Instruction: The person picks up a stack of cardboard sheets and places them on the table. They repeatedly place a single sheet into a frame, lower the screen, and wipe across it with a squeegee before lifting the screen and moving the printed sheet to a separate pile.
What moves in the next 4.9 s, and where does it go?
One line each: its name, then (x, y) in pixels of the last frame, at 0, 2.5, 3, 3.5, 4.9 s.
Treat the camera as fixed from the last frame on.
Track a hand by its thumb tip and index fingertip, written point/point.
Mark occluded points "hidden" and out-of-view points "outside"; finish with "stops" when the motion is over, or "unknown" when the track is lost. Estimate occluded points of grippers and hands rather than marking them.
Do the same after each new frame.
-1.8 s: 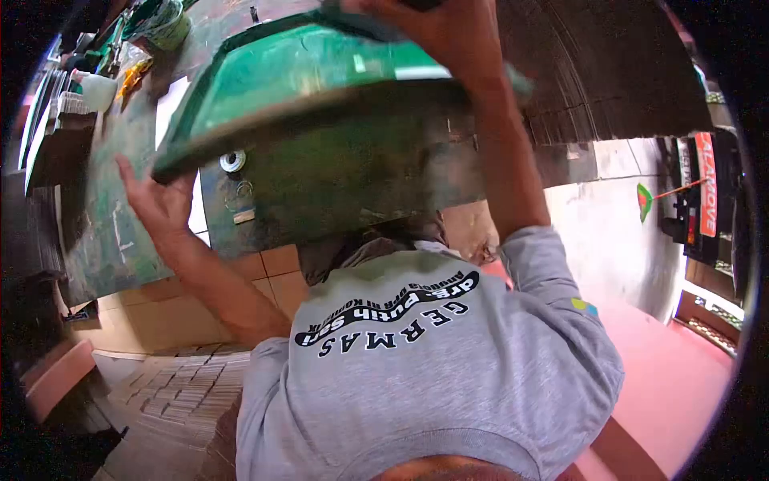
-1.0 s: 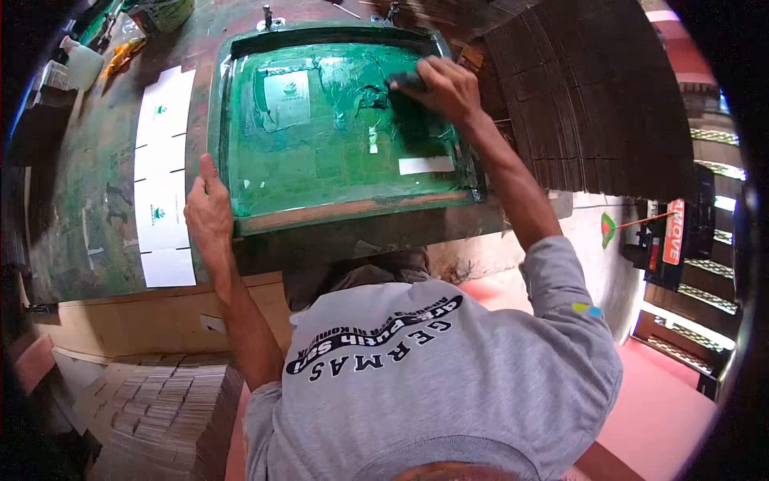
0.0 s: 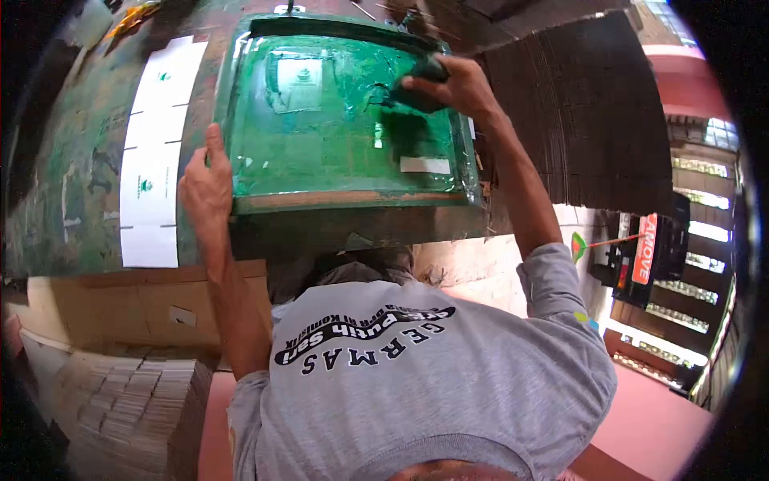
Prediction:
green screen-printing frame: (348, 114) hidden (485, 3) outside (504, 57)
dark ink-stained squeegee: (421, 82) hidden hidden outside (471, 80)
white die-cut cardboard sheet: hidden hidden (280, 117) (87, 181) hidden

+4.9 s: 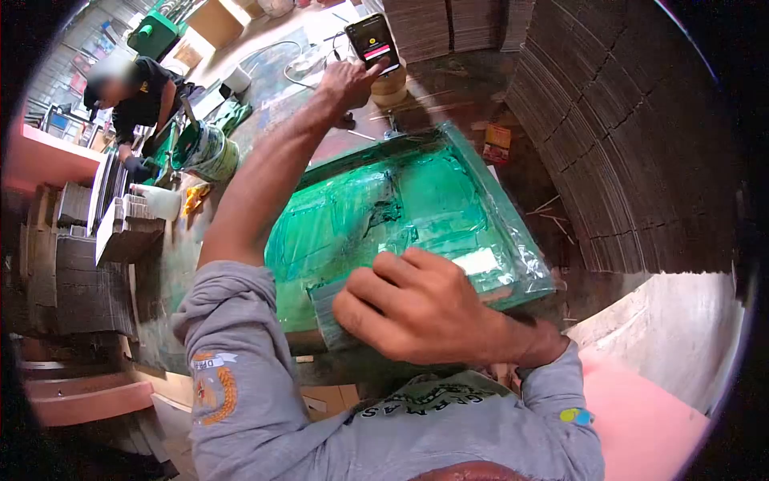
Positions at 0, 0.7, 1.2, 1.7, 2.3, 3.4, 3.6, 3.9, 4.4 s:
green screen-printing frame: (390, 222) (390, 222) (324, 258) (259, 293) (366, 278) (359, 273) (358, 276) (343, 290) (329, 297)
dark ink-stained squeegee: (330, 313) (333, 315) hidden hidden (390, 180) (411, 226) (418, 250) (298, 235) (295, 263)

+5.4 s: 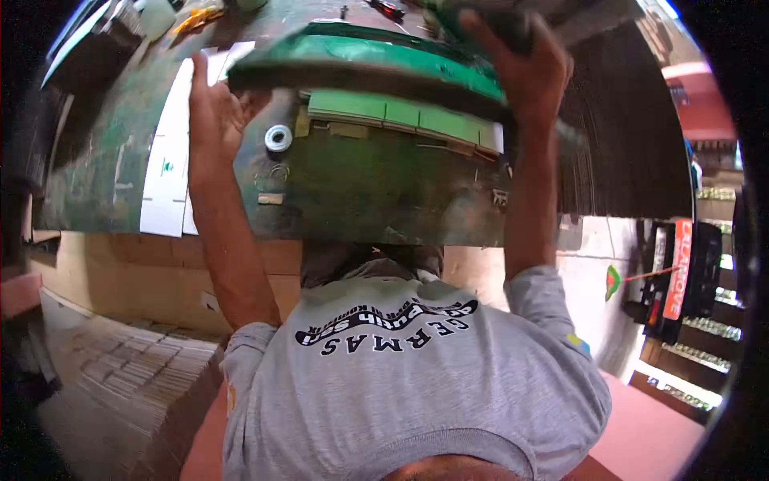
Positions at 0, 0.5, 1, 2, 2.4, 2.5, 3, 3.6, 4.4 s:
green screen-printing frame: (384, 63) (411, 37) (436, 14) outside outside outside (392, 25) (392, 119) (394, 120)
dark ink-stained squeegee: (487, 26) hidden hidden outside outside outside outside (452, 61) (455, 69)
white die-cut cardboard sheet: (402, 115) (408, 109) (413, 103) (141, 146) (148, 145) stops

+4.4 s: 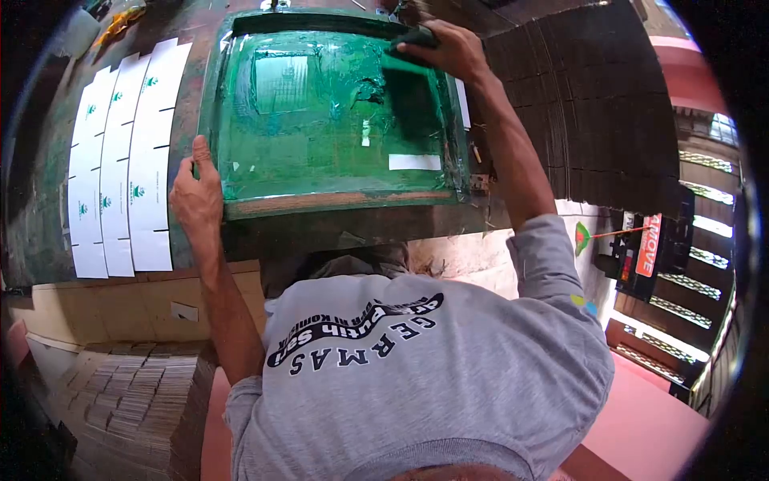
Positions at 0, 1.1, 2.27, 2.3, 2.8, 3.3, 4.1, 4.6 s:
green screen-printing frame: (340, 112) (305, 117) (319, 73) (322, 59) hidden hidden hidden hidden
dark ink-stained squeegee: (412, 43) (270, 104) (487, 35) (515, 32) hidden hidden hidden hidden
white die-cut cardboard sheet: (346, 85) (346, 85) (346, 85) (346, 85) (349, 87) (353, 90) (126, 173) (140, 154)
left hand: (200, 138)/(197, 160) (195, 142)/(200, 163) (116, 107)/(163, 95) (114, 98)/(160, 80) unknown
right hand: (404, 56)/(422, 42) (266, 108)/(285, 90) (467, 23)/(503, 13) (481, 1)/outside unknown

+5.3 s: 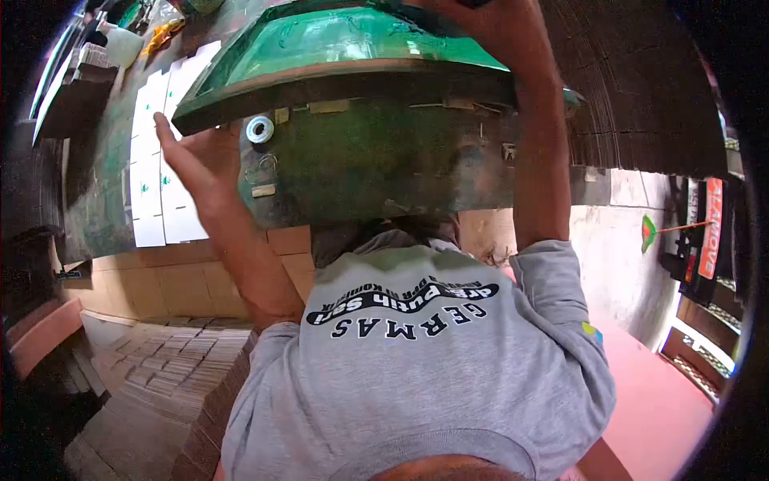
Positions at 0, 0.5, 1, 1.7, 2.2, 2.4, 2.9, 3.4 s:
green screen-printing frame: (361, 54) (375, 91) (368, 89) (369, 87) (369, 90) (365, 87) (331, 55) (338, 90)
dark ink-stained squeegee: (439, 12) (432, 9) (431, 63) (427, 22) (454, 48) (479, 37) (374, 23) (297, 29)
left hand: (155, 117)/(199, 85) (223, 128)/(252, 142) (239, 127)/(253, 158) (245, 127)/(251, 138) (241, 129)/(250, 147) (224, 127)/(239, 137) (161, 81)/(191, 77) (237, 121)/(247, 139)
right hand: outside (422, 7)/outside (425, 67)/(443, 53) (421, 30)/(435, 14) (448, 52)/(463, 39) (460, 35)/(486, 28) outside (285, 42)/(301, 15)

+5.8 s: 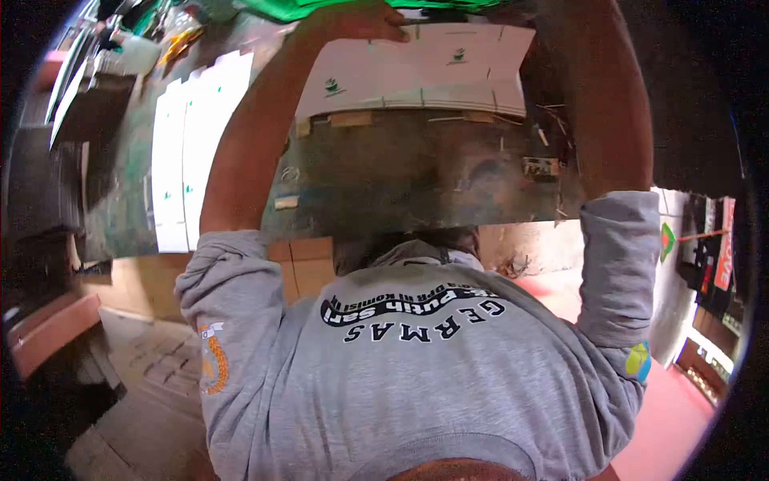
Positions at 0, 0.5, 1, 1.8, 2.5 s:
white die-cut cardboard sheet: hidden hidden hidden (239, 138) (199, 149)

